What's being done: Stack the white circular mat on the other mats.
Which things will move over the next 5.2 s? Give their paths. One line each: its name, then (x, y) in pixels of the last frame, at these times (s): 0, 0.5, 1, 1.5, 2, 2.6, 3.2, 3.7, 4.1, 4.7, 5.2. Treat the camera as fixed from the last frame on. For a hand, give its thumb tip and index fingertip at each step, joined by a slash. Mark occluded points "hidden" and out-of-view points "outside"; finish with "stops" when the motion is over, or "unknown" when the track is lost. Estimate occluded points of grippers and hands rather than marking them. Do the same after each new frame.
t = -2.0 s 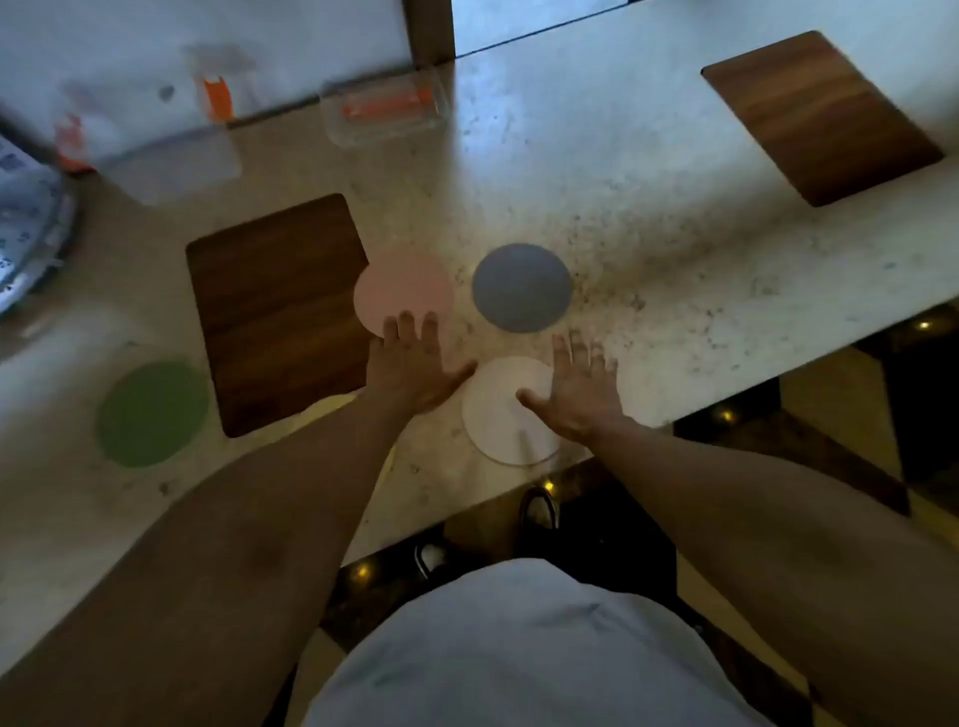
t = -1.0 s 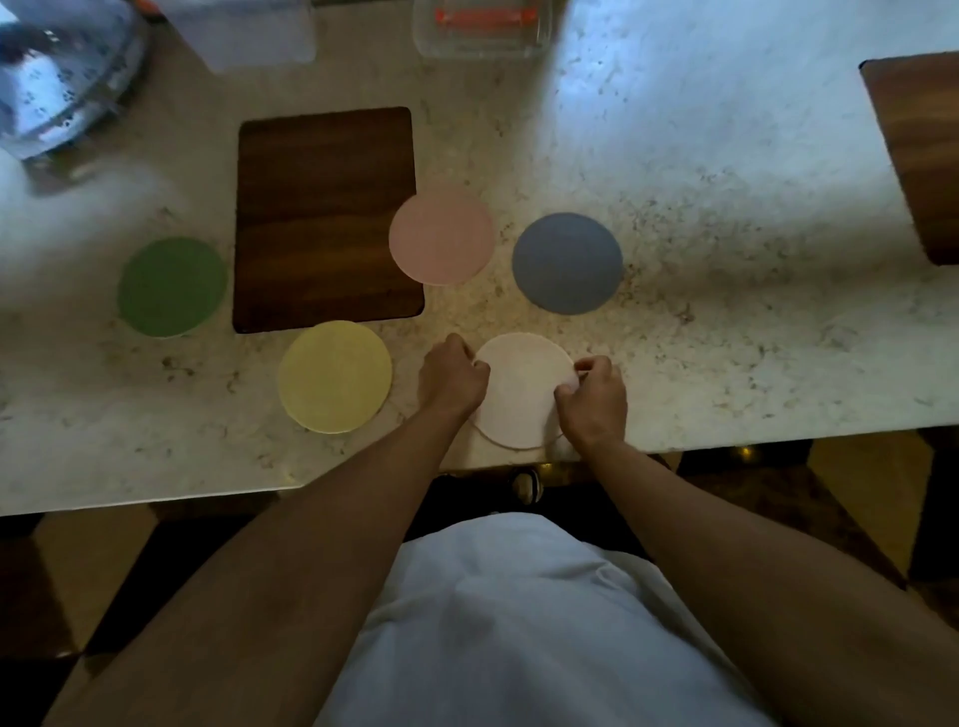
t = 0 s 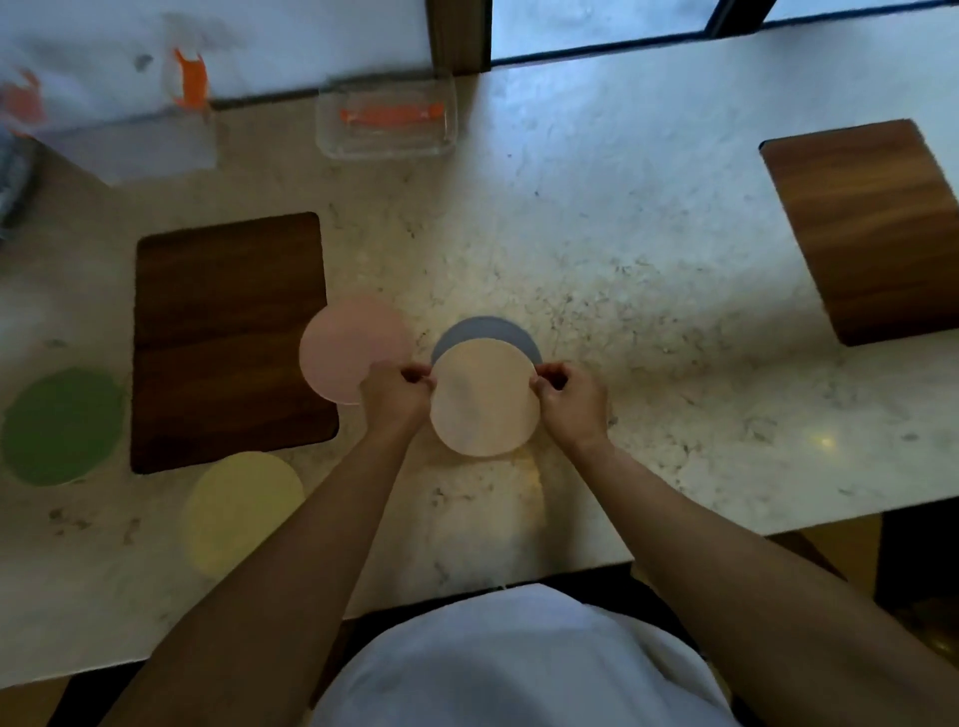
white circular mat: (484, 397) (491, 373) (487, 368) (486, 371) (489, 370) (397, 364) (358, 349) (357, 350) (359, 351) (347, 369) (254, 493)
left hand: (430, 378)/(428, 372) (443, 347)/(444, 346) (438, 341)/(440, 343) (430, 362)/(436, 374) (437, 364)/(438, 357) (339, 362)/(331, 358) (296, 352)/(293, 344) (290, 352)/(291, 346) (297, 350)/(302, 353) (288, 379)/(287, 373) (184, 522)/(182, 514)
right hand: (536, 375)/(535, 371) (543, 348)/(540, 344) (535, 346)/(531, 344) (541, 348)/(539, 352) (535, 354)/(539, 352) (444, 340)/(446, 334) (403, 320)/(401, 315) (401, 322)/(403, 318) (405, 322)/(407, 322) (388, 338)/(390, 336) (290, 443)/(295, 439)

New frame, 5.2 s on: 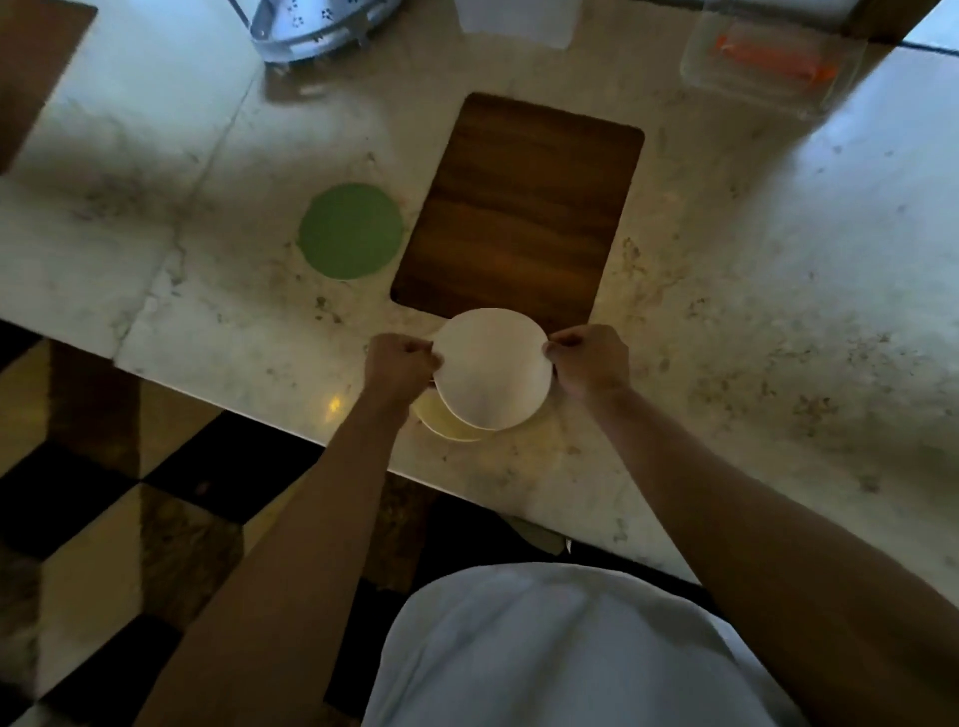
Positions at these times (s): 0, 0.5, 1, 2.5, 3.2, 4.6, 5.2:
white circular mat: (491, 369) (451, 383) (464, 381) (468, 381) (464, 376) (347, 224) (346, 226)
left hand: (437, 363)/(437, 355) (397, 372)/(400, 366) (409, 373)/(411, 362) (426, 365)/(407, 369) (417, 363)/(416, 357) (302, 209)/(308, 208) (300, 203)/(308, 214)
right hand: (548, 341)/(548, 340) (508, 364)/(510, 360) (521, 366)/(523, 360) (527, 373)/(528, 384) (515, 367)/(509, 368) (393, 220)/(406, 229) (392, 220)/(399, 237)

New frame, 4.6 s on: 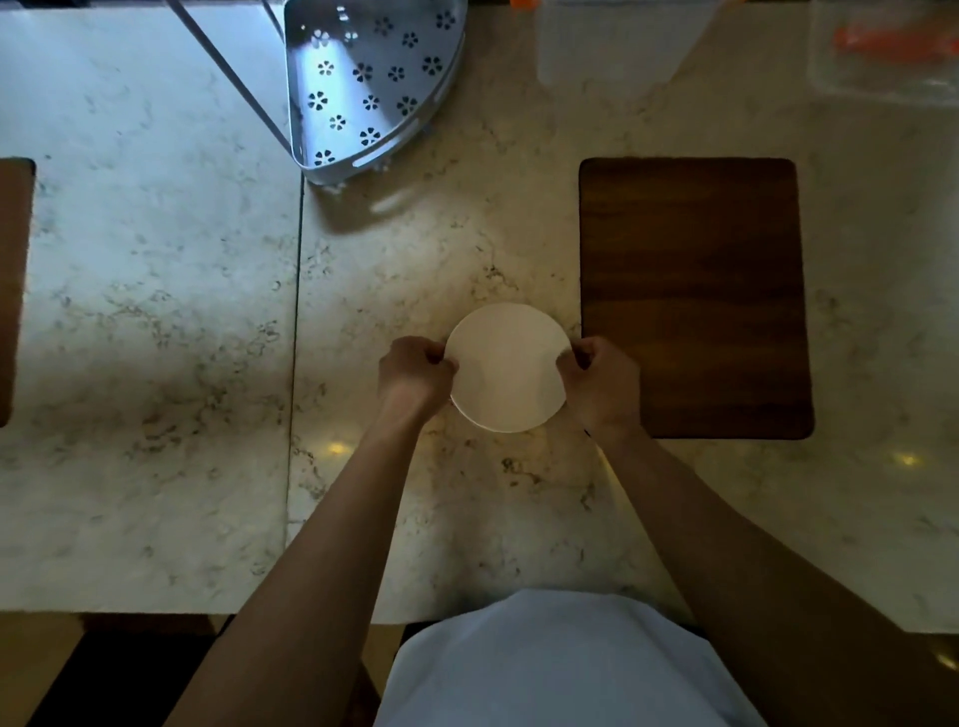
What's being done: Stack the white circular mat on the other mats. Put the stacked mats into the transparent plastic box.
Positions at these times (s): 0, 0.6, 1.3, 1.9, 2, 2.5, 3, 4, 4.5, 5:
white circular mat: (508, 367) (508, 370) (510, 370) (508, 370) (507, 370) (511, 375) (579, 366) (691, 14) outside outside
left hand: (450, 366)/(458, 363) (449, 361)/(451, 366) (443, 368)/(445, 376) (448, 372)/(459, 377) (453, 371)/(459, 373) (471, 352)/(466, 347) (543, 321)/(532, 337) outside outside outside
right hand: (564, 348)/(570, 348) (564, 349)/(570, 362) (571, 351)/(579, 354) (563, 354)/(576, 368) (553, 351)/(570, 370) (567, 354)/(562, 369) (646, 336)/(644, 347) outside outside outside

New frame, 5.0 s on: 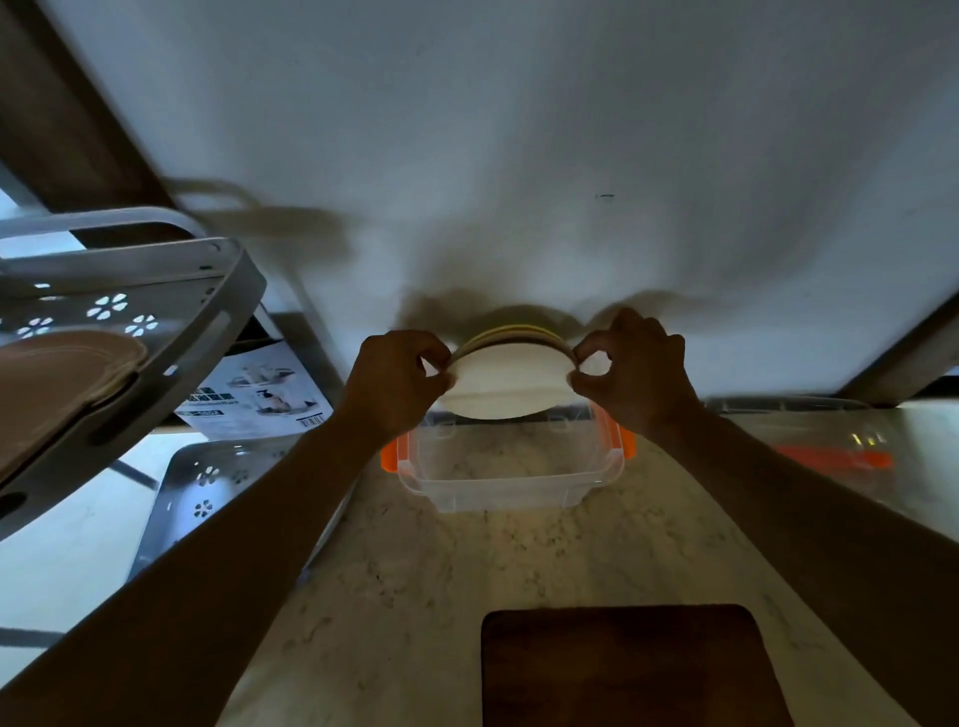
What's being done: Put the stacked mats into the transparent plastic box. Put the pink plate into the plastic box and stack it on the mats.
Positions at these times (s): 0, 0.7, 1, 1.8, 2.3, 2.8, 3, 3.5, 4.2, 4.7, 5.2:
white circular mat: (509, 379) (502, 397) (505, 396) (505, 394) (518, 402) stops
pink plate with tab: (45, 397) (45, 397) (45, 397) (45, 397) (45, 397) (45, 397) (45, 397) (70, 394) (90, 383) (67, 218) (427, 650)
left hand: (453, 373)/(451, 365) (446, 386)/(444, 376) (449, 387)/(447, 374) (444, 369)/(442, 346) (388, 430)/(373, 369) outside outside outside outside unknown
right hand: (568, 376)/(576, 363) (554, 388)/(560, 373) (561, 378)/(566, 366) (560, 368)/(567, 358) (513, 399)/(538, 364) (243, 594)/(382, 452) outside/(239, 482) outside/(56, 546) outside unknown

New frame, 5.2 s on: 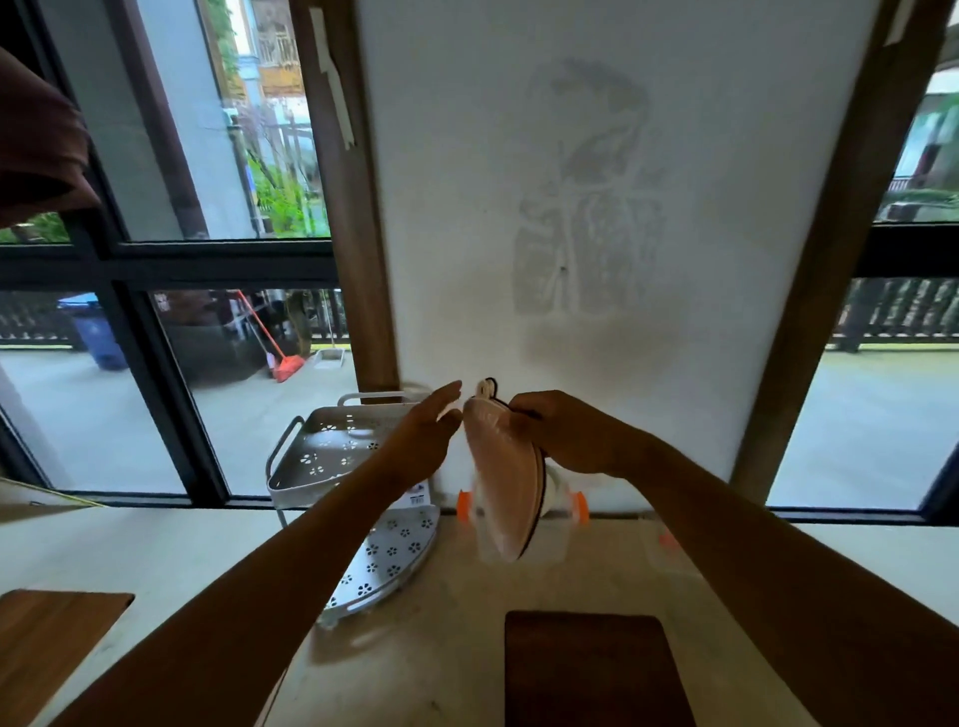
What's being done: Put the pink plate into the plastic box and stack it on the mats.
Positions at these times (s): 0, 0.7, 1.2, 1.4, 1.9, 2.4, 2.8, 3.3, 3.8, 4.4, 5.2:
pink plate with tab: (505, 472) (518, 490) (524, 496) (524, 488) (530, 478) (529, 483) (534, 476) (525, 467) (524, 482) (521, 497) (522, 496)
left hand: (457, 411)/(463, 388) (503, 415)/(517, 405) (511, 412)/(515, 421) (515, 409)/(517, 422) (523, 406)/(522, 421) (525, 407)/(522, 424) (518, 428)/(517, 422) (485, 444)/(488, 441) (487, 457)/(493, 456) (486, 475)/(492, 476) (496, 474)/(494, 467)
right hand: (502, 416)/(522, 439) (541, 414)/(524, 408) (531, 413)/(518, 417) (534, 413)/(524, 423) (537, 404)/(534, 422) (547, 416)/(543, 422) (559, 425)/(555, 429) (546, 424)/(545, 423) (544, 450)/(545, 452) (540, 469)/(543, 472) (540, 467)/(544, 467)

